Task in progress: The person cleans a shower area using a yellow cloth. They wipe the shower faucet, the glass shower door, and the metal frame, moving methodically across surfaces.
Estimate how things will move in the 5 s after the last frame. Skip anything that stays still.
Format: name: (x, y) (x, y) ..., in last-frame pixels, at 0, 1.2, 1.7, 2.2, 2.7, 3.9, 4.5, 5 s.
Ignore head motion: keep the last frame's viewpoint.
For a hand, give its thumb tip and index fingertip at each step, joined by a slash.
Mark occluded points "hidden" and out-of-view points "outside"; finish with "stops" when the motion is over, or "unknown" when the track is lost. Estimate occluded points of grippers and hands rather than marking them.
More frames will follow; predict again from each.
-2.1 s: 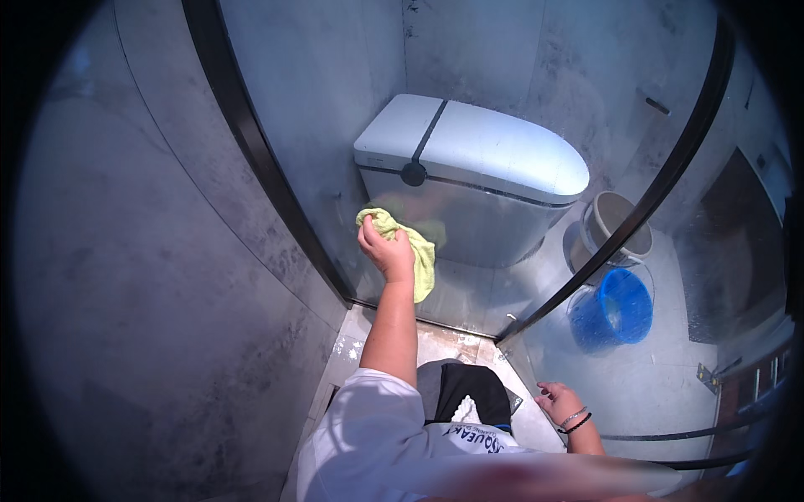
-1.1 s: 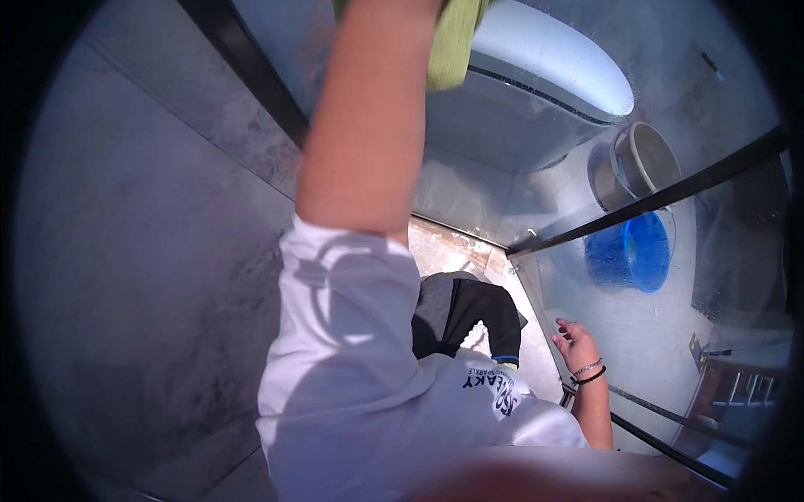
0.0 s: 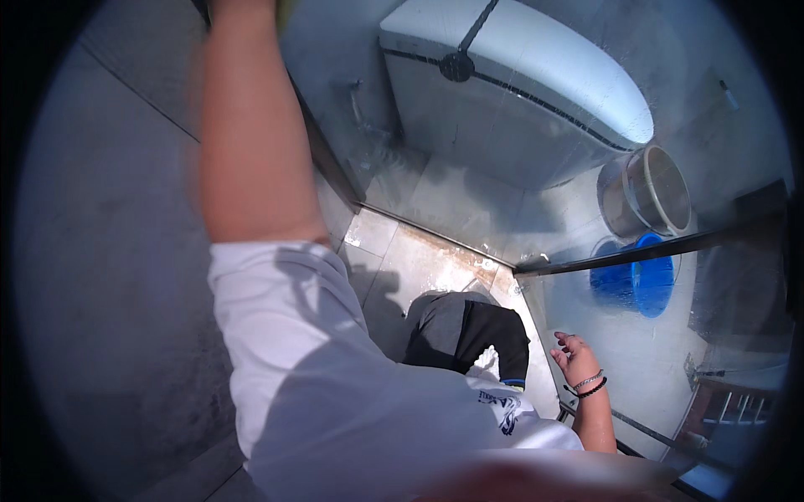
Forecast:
yellow cloth: (284, 10) (305, 62) (360, 191) (387, 225) (475, 257) (433, 248) (433, 254) (421, 140)

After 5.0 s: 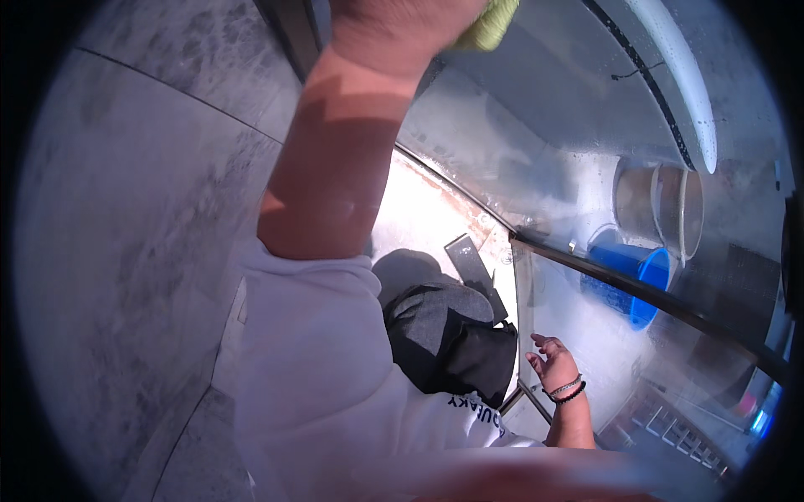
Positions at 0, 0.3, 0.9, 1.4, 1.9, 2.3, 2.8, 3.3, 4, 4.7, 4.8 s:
yellow cloth: (490, 23) (347, 68) (413, 89) (399, 101) (435, 134) (652, 84) (434, 173) (673, 130) (445, 188) (741, 167) (681, 222)
right hand: (528, 357)/(534, 338) (526, 361)/(534, 349) (523, 367)/(529, 349) (528, 362)/(532, 347) (520, 376)/(526, 360) (524, 366)/(529, 350) (521, 379)/(528, 362) (514, 371)/(522, 356) (511, 383)/(518, 370) (512, 372)/(519, 359) (511, 372)/(519, 360)

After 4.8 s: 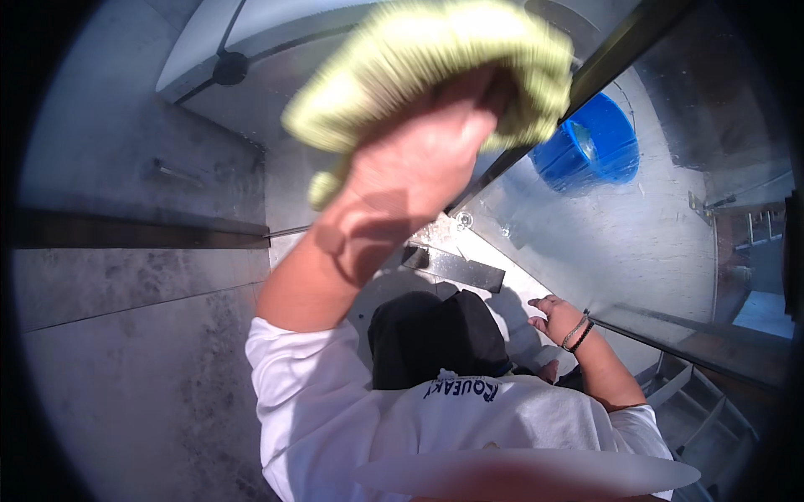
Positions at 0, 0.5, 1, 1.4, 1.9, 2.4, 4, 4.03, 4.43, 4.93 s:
yellow cloth: (433, 69) (420, 212) (385, 215) (408, 199) (421, 220) (456, 224) (526, 289) (528, 289) (516, 262) (516, 188)
left hand: (458, 145)/(466, 116) (435, 228)/(434, 223) (386, 225)/(388, 206) (417, 211)/(423, 190) (420, 218)/(421, 211) (453, 207)/(454, 201) (477, 264)/(477, 243) (483, 267)/(487, 245) (525, 267)/(515, 250) (507, 112)/(498, 95)
right hand: (530, 320)/(531, 304) (536, 336)/(536, 319) (538, 338)/(539, 323) (537, 332)/(538, 315) (543, 341)/(544, 326) (548, 344)/(550, 329) (522, 285)/(532, 288) (522, 285)/(533, 287) (530, 270)/(540, 263) (529, 243)/(535, 225)

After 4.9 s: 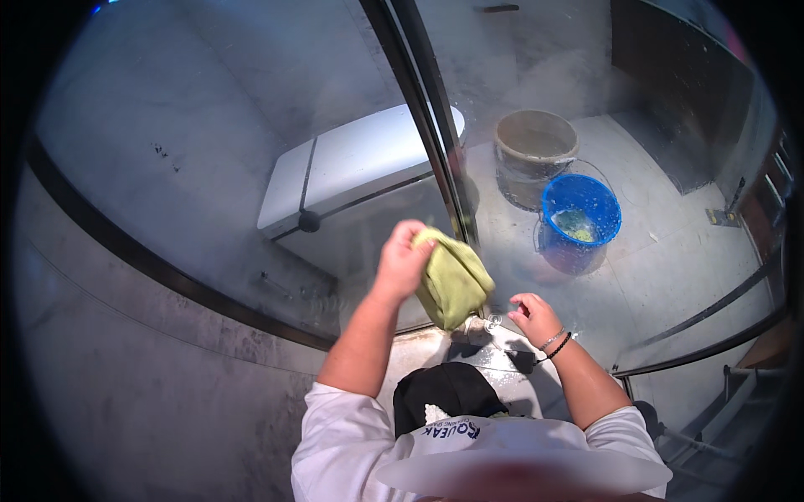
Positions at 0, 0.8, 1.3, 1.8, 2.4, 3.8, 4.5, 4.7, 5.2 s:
yellow cloth: (452, 279) (364, 120) (378, 148) (345, 152) (323, 127) (313, 99) (360, 85) (386, 128) (466, 274)
left hand: (435, 240)/(430, 233) outside (353, 71)/(358, 52) (333, 84)/(356, 65) (329, 33)/(358, 7) outside outside outside (451, 259)/(447, 240)
right hand: (510, 317)/(513, 303) (522, 343)/(523, 335) (430, 263)/(428, 215) (342, 140)/(360, 83) (343, 128)/(356, 75) (304, 96)/(318, 48) (444, 270)/(432, 234) (456, 293)/(444, 261) (523, 346)/(514, 322)

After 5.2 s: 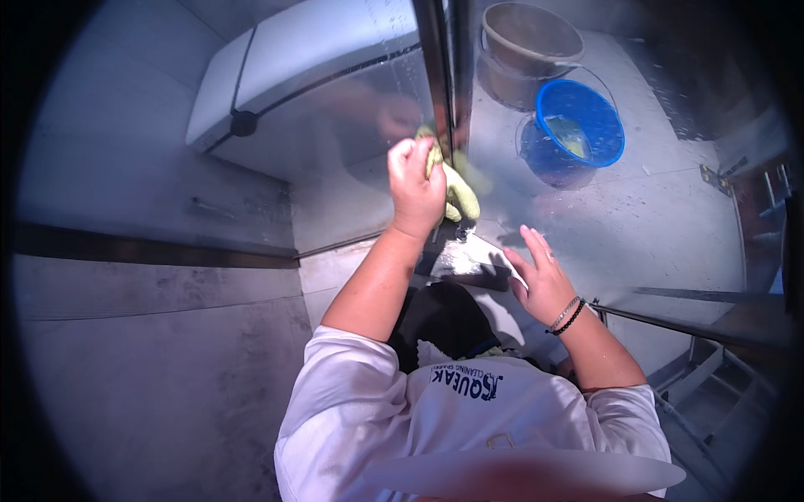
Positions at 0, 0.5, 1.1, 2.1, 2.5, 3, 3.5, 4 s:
yellow cloth: (452, 186) (453, 226) (439, 236) (433, 235) (429, 224) (452, 187) (395, 165) (408, 158)
left hand: (433, 164)/(431, 140) (449, 218)/(454, 207) (449, 231)/(447, 228) (456, 216)/(455, 207) (452, 199)/(449, 196) (428, 130)/(425, 111) (381, 109)/(393, 93) (399, 129)/(425, 113)
right hand: (516, 278)/(508, 250) (538, 300)/(530, 275) (549, 305)/(539, 280) (544, 318)/(537, 293) (536, 317)/(531, 295) (519, 301)/(514, 277) (399, 195)/(406, 143) (387, 187)/(421, 128)

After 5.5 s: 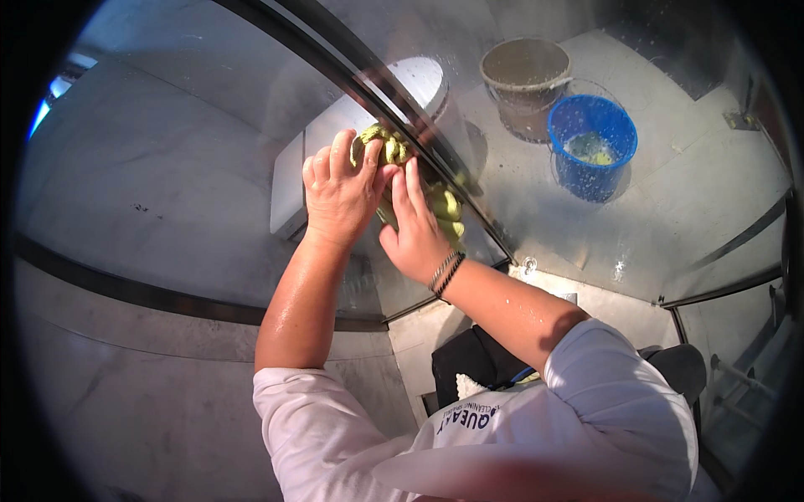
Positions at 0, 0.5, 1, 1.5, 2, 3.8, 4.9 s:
yellow cloth: (400, 182) (417, 174) (398, 174) (318, 107) hidden hidden (511, 210)
left hand: (382, 166)/(376, 142) (378, 152)/(380, 136) (431, 189)/(408, 166) (295, 92)/(262, 71) unknown
right hand: (385, 225)/(394, 171) (389, 214)/(390, 163) (412, 225)/(403, 165) (516, 313)/(497, 276) (570, 334)/(559, 284) (679, 346)/(676, 316) (665, 332)/(657, 314)

